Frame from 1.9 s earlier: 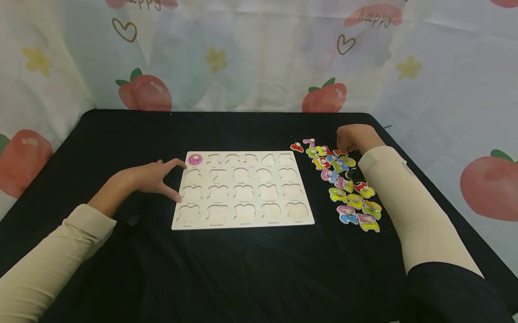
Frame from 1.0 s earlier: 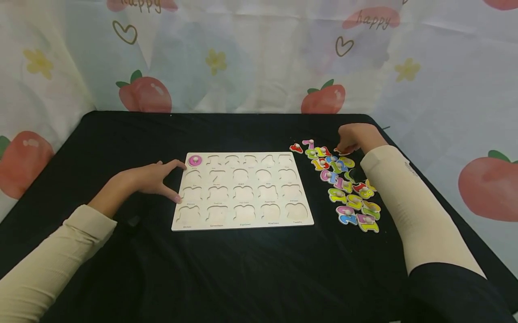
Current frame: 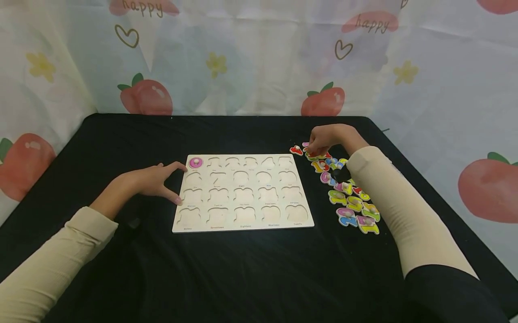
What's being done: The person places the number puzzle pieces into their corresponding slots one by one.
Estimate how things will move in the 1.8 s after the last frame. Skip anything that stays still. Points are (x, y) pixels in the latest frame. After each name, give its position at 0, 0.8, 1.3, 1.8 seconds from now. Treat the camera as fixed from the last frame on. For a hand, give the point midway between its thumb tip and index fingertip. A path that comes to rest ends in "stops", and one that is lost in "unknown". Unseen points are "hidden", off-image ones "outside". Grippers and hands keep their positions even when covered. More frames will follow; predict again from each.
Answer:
orange number 1 puzzle piece: (314, 153) (285, 157) (267, 158) hidden
right hand: (322, 152) (291, 156) (274, 158) unknown

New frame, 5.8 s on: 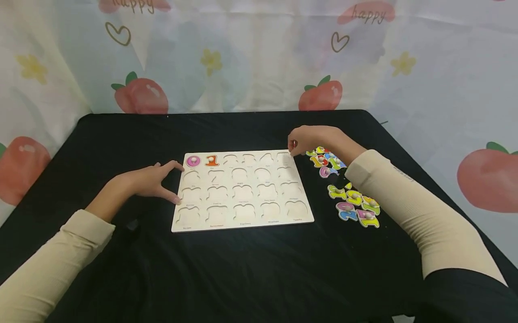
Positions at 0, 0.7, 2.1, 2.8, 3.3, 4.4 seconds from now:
blue number 2 puzzle piece: (329, 155) (329, 155) (335, 152) (320, 150) (291, 155) (254, 158)
right hand: (301, 155) (338, 155) (343, 152) (328, 150) (301, 154) (265, 159)

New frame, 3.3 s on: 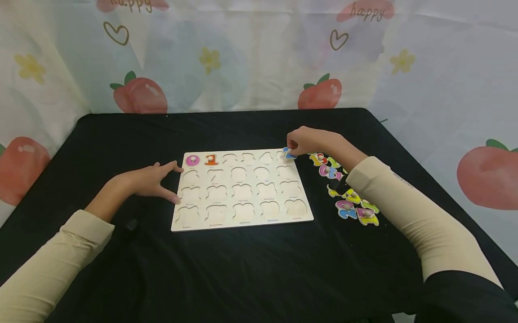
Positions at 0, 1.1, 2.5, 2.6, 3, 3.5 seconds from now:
blue number 2 puzzle piece: (290, 153) (253, 157) (237, 159) (235, 159) (230, 160) (229, 159)
right hand: (299, 153) (264, 157) (247, 159) (246, 159) (241, 160) (241, 158)

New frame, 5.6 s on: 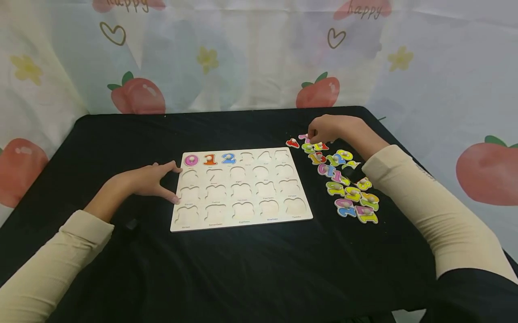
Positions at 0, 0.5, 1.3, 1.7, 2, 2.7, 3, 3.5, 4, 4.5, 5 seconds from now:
green number 3 puzzle piece: (308, 148) (308, 148) (308, 148) (308, 148) (310, 146) (304, 148) (299, 149) (288, 151) (276, 153) (268, 156) (255, 156)
right hand: (319, 143) (329, 144) (322, 145) (316, 149) (318, 146) (315, 148) (311, 148) (300, 150) (287, 152) (279, 154) (266, 156)

